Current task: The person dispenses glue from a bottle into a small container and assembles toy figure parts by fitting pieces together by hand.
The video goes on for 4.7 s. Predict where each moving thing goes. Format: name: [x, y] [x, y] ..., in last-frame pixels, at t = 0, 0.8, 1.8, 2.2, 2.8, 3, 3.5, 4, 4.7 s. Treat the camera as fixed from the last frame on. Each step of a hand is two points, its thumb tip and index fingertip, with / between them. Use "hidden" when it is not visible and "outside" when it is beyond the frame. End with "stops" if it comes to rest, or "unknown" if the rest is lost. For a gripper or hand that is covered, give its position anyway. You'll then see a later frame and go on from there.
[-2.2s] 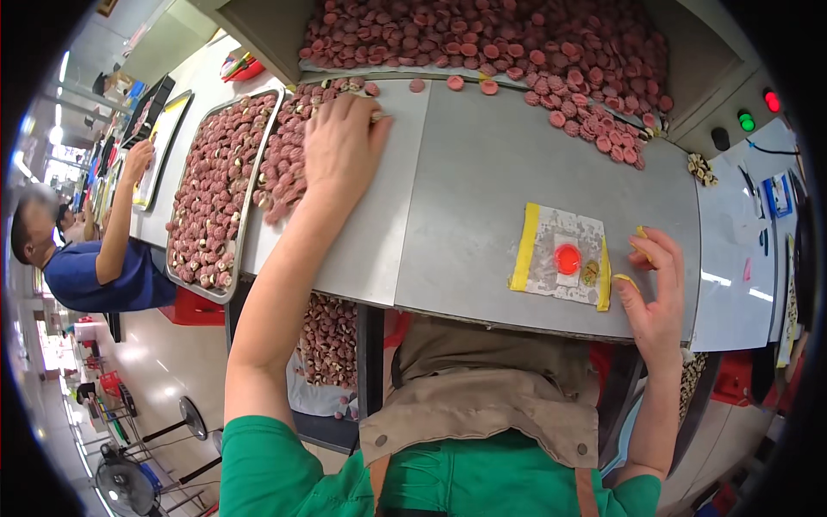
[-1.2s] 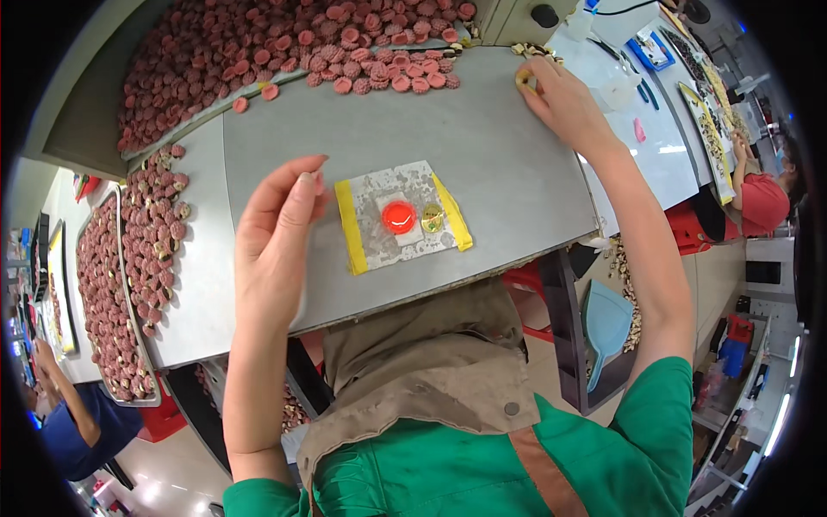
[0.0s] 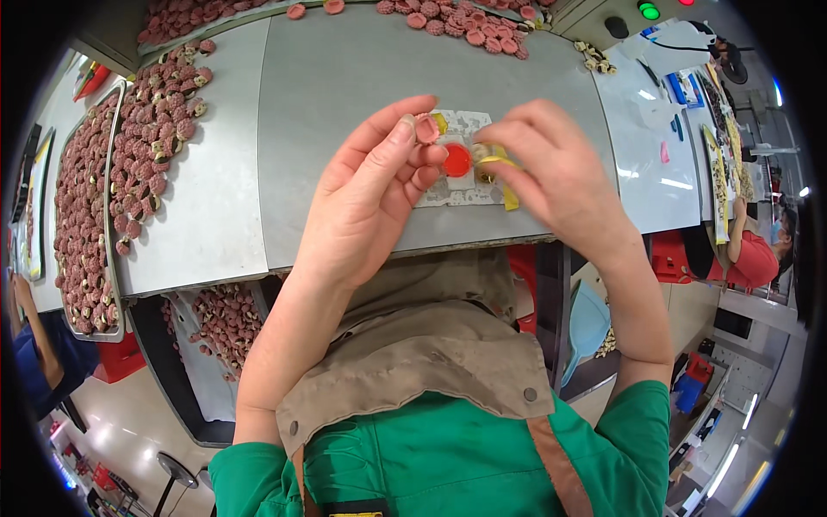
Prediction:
pink bumpy toy cap: [425, 129] [424, 124] [439, 141] [450, 150] [467, 170] [400, 133] [224, 70] stops
cream and black toy head: [481, 153] [455, 164] [463, 143] [474, 151] [489, 173] hidden hidden hidden hidden
pink bumpy toy cap: hidden hidden hidden hidden hidden hidden hidden [415, 23] [418, 134]
cream and black toy head: hidden hidden hidden hidden hidden hidden [607, 72] [532, 130] [465, 156]
left hand: [396, 125]/[429, 100] [391, 124]/[415, 95] [430, 132]/[457, 121] [452, 139]/[459, 121] [492, 183]/[473, 124] [397, 140]/[393, 106] [406, 31]/[394, 1] [422, 31]/[415, 16] [414, 137]/[416, 113]
right hand: [505, 160]/[498, 135] [477, 173]/[464, 153] [472, 159]/[468, 127] [472, 170]/[477, 128] [481, 176]/[491, 155] [517, 162]/[528, 125] [597, 73]/[603, 61] [537, 145]/[532, 120] [486, 164]/[469, 142]

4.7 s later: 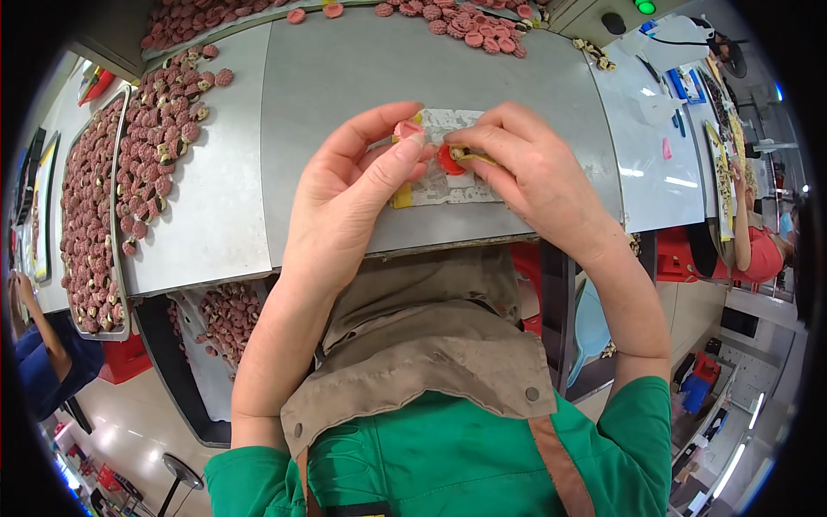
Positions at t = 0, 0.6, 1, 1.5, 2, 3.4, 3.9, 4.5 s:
pink bumpy toy cap: [408, 133] [393, 134] [409, 140] [429, 147] [449, 170] hidden hidden hidden
cream and black toy head: [457, 154] [451, 164] [449, 152] [444, 147] [454, 175] hidden hidden hidden
pink bumpy toy cap: hidden hidden hidden hidden hidden hidden [406, 46] [407, 145]
cream and black toy head: hidden hidden hidden hidden hidden [585, 98] [541, 136] [541, 136]
left hand: [404, 135]/[407, 113] [365, 137]/[391, 108] [388, 140]/[407, 117] [414, 143]/[430, 131] [440, 170]/[417, 114] [401, 26]/[398, 4] [407, 56]/[401, 42] [379, 142]/[407, 119]
right hand: [479, 160]/[461, 140] [474, 167]/[453, 150] [470, 164]/[454, 143] [458, 159]/[446, 127] [451, 189]/[451, 144] [580, 101]/[589, 86] [548, 153]/[554, 116] [552, 148]/[553, 124]

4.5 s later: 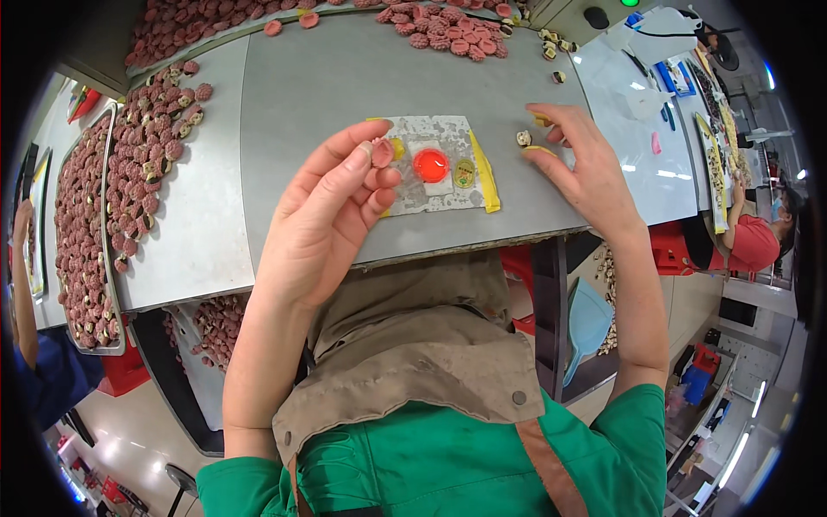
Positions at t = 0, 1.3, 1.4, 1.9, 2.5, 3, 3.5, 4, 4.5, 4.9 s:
pink bumpy toy cap: [381, 153] [395, 164] [407, 167] [410, 160] [398, 153] [401, 151] [415, 160] [413, 165] [428, 172] [451, 181]
cream and black toy head: [523, 138] [442, 159] [463, 151] [449, 154] [435, 164] [433, 170] [462, 144] [428, 165] [432, 173] [449, 186]
left hand: [351, 151]/[381, 126] [373, 167]/[390, 142] [387, 168]/[405, 147] [390, 157]/[409, 142] [380, 154]/[395, 138] [382, 154]/[397, 136] [395, 159]/[409, 143] [397, 160]/[412, 143] [409, 166]/[414, 136] [424, 179]/[397, 118]
right hand: [535, 148]/[536, 123] [452, 172]/[440, 150] [460, 163]/[446, 143] [455, 168]/[445, 135] [459, 169]/[445, 150] [457, 176]/[440, 155] [472, 160]/[458, 133] [436, 175]/[432, 148] [436, 185]/[444, 144] [439, 204]/[444, 162]

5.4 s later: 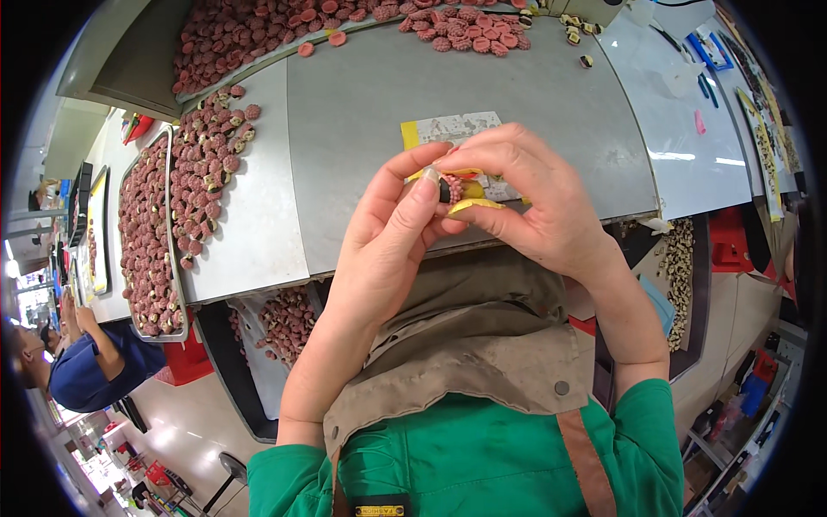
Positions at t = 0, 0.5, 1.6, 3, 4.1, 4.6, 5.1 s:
translucent glue bottle: [680, 81] [680, 81] [680, 81] [517, 166] [659, 37] [626, 27] [626, 27]
pink bumpy toy cap: [454, 189] [320, 99] hidden hidden hidden hidden hidden
cream and black toy head: [442, 190] [327, 97] hidden hidden hidden hidden hidden
cream and black toy head: [587, 61] [587, 61] [587, 61] [587, 61] [587, 61] [587, 61] [553, 104]
left hand: [426, 180]/[438, 148] [329, 109]/[323, 87] [375, 44]/[385, 26] [379, 58]/[385, 44] [380, 55]/[383, 44] [381, 52]/[383, 35] [380, 61]/[376, 38]
right hand: [458, 214]/[453, 169] [489, 197]/[486, 135] [664, 71]/[685, 66] [518, 194]/[520, 151] [636, 31]/[649, 29] [616, 47]/[621, 36] [547, 111]/[556, 89]

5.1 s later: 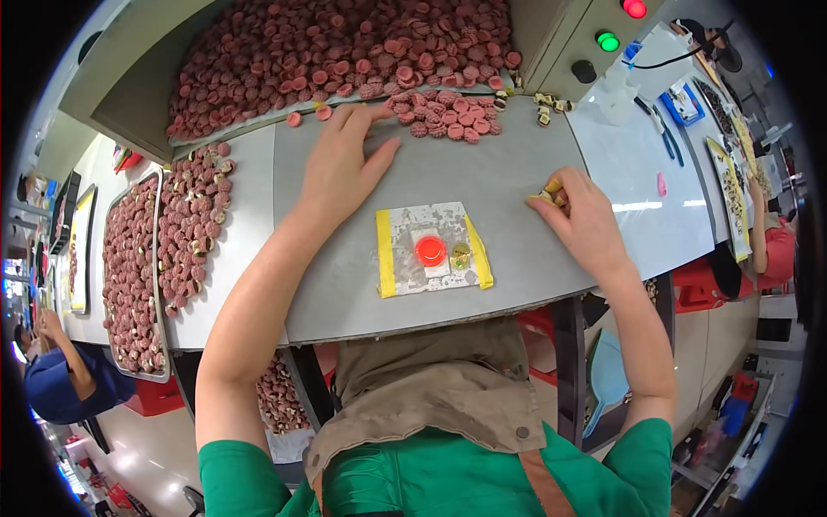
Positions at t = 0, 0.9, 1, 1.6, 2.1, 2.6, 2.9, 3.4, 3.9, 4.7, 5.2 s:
cream and black toy head: [548, 196] [536, 211] [529, 213] [403, 301] [387, 343] [377, 369] [427, 334] [546, 239] [542, 197] [512, 145] [501, 159]
pink bumpy toy cap: hidden [349, 230] [359, 247] [362, 247] [348, 255] hidden hidden hidden [385, 224] [379, 218] [376, 230]
left hand: [394, 144]/[392, 119] [352, 241]/[348, 205] [365, 256]/[368, 226] [349, 249]/[376, 221] [357, 266]/[360, 228] [351, 390]/[361, 381] outside outside/[517, 510] [363, 231]/[382, 194] [354, 219]/[374, 191] [349, 233]/[374, 205]
right hand: [541, 203]/[551, 181] [550, 218]/[545, 202] [543, 219]/[538, 204] [477, 263]/[470, 249] [410, 344]/[391, 334] [399, 380]/[390, 373] [394, 364]/[393, 351] [548, 247]/[550, 226] [546, 210]/[547, 185] [527, 140]/[522, 130] [517, 164]/[512, 150]

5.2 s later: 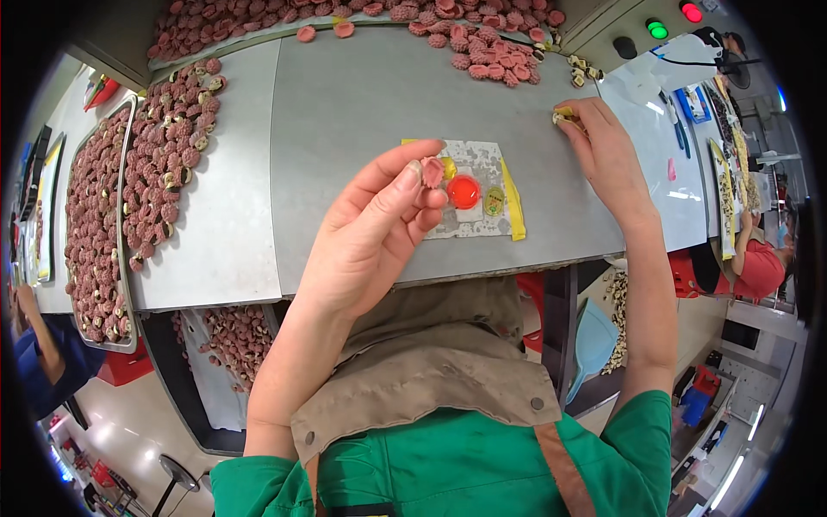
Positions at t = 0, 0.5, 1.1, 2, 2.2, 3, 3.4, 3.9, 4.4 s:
cream and black toy head: [560, 118] [465, 196] [481, 190] [502, 239] [489, 238] hidden hidden hidden hidden
pink bumpy toy cap: [432, 172] [432, 174] [464, 194] [483, 231] [477, 230] hidden hidden hidden hidden
cream and black toy head: hidden hidden hidden hidden hidden [591, 86] [593, 125] [572, 175] [571, 177]
pink bumpy toy cap: hidden hidden hidden hidden hidden hidden hidden [451, 78] [425, 161]
left hand: [400, 172]/[427, 141] [416, 182]/[430, 147] [446, 198]/[458, 167] [490, 245]/[469, 163] [484, 237]/[469, 166] [411, 41]/[406, 21] [467, 70]/[469, 48] [455, 88]/[452, 77] [391, 152]/[427, 135]
right hand: [568, 126]/[563, 111] [486, 206]/[473, 185] [503, 196]/[484, 169] [471, 243]/[485, 219] [480, 244]/[494, 203] [597, 101]/[596, 85] [593, 136]/[598, 123] [572, 191]/[575, 160] [578, 188]/[580, 173]

